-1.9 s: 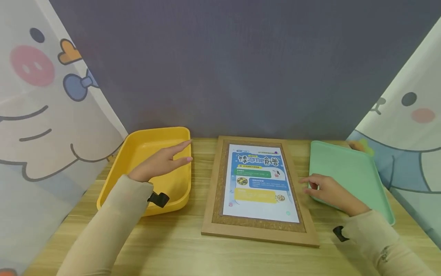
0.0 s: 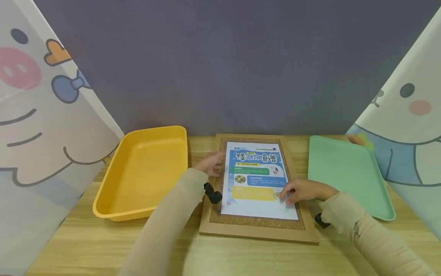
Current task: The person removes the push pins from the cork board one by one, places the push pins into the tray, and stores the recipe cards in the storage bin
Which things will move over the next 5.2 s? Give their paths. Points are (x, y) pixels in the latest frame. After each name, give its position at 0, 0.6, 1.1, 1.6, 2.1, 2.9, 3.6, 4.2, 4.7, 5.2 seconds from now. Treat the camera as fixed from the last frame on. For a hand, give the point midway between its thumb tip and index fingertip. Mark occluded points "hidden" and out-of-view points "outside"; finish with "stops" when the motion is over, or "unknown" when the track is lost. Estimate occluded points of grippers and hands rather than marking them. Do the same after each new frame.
left hand: (222, 154) (225, 157) (226, 163) (223, 165) stops
right hand: (286, 207) (287, 210) (289, 211) (290, 213) (290, 215) stops

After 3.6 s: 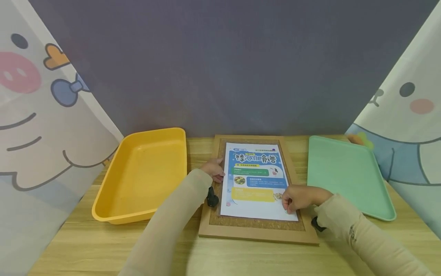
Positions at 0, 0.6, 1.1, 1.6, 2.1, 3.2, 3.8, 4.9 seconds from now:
pale green push pin: (286, 210) (287, 210) (287, 210) (287, 209) (289, 207) (291, 195) (300, 192) (326, 178)
right hand: (291, 217) (293, 218) (292, 218) (292, 217) (293, 212) (298, 200) (306, 196) (331, 181)

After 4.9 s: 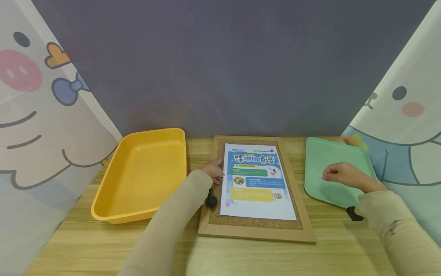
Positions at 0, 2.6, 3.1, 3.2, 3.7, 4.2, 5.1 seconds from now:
pale green push pin: (323, 178) hidden hidden hidden (333, 186) stops

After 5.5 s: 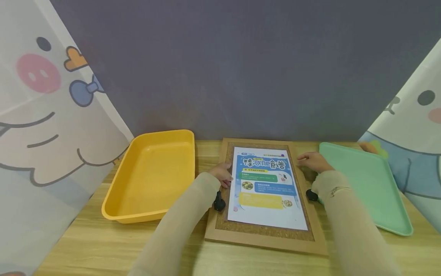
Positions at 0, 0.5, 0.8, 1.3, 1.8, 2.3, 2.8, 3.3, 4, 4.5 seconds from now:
right hand: (301, 162) (289, 159) (287, 158) (285, 158) (286, 158) (288, 157) (287, 157) (287, 158) (288, 159) (292, 158)

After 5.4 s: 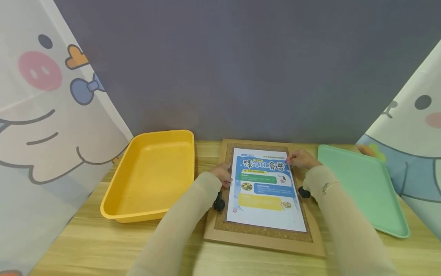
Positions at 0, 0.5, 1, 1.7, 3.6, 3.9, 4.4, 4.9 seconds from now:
purple push pin: (289, 159) (290, 162) (298, 168) (310, 178) hidden hidden hidden (346, 203)

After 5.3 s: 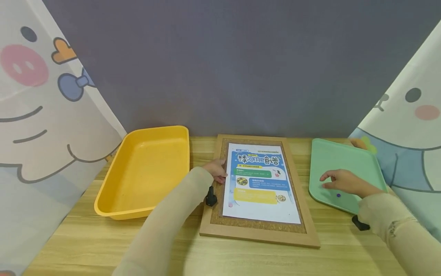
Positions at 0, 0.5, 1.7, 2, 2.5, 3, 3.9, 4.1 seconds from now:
right hand: (325, 188) (299, 188) (254, 189) (246, 191) (234, 195) (232, 204) (231, 212) (232, 212)

